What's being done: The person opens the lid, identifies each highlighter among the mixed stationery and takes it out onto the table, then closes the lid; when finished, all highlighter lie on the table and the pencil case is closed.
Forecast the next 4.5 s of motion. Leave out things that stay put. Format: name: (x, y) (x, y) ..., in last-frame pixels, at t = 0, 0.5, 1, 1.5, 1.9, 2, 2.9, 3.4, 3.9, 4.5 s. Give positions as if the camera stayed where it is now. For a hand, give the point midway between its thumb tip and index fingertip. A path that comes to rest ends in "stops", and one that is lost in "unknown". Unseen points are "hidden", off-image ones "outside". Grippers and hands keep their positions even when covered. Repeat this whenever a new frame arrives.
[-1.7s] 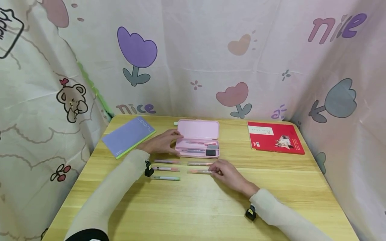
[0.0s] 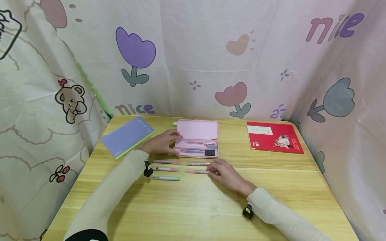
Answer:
purple highlighter pen: (192, 151) (192, 151) (192, 151) (192, 151) (193, 151) (193, 152) (192, 151) (195, 153) (204, 154) (200, 176)
right hand: (204, 175) (204, 175) (204, 162) (198, 154) (195, 155) (195, 155) (195, 156) (197, 154) (207, 158) (206, 181)

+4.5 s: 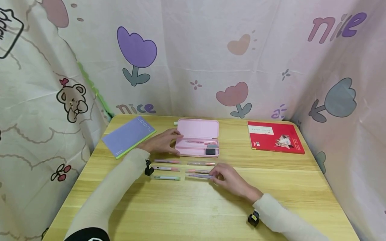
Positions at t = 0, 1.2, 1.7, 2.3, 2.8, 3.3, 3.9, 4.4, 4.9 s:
pink pencil case: (198, 139) (201, 139) (201, 139) (202, 140) (202, 140) (202, 140) (201, 146) (201, 147) (204, 146)
left hand: (177, 146) (180, 147) (181, 147) (182, 147) (182, 147) (174, 133) (175, 137) (179, 146) (182, 144)
right hand: (207, 181) (205, 185) (206, 181) (218, 142) (216, 137) (219, 134) (219, 138) (216, 149) (218, 147)

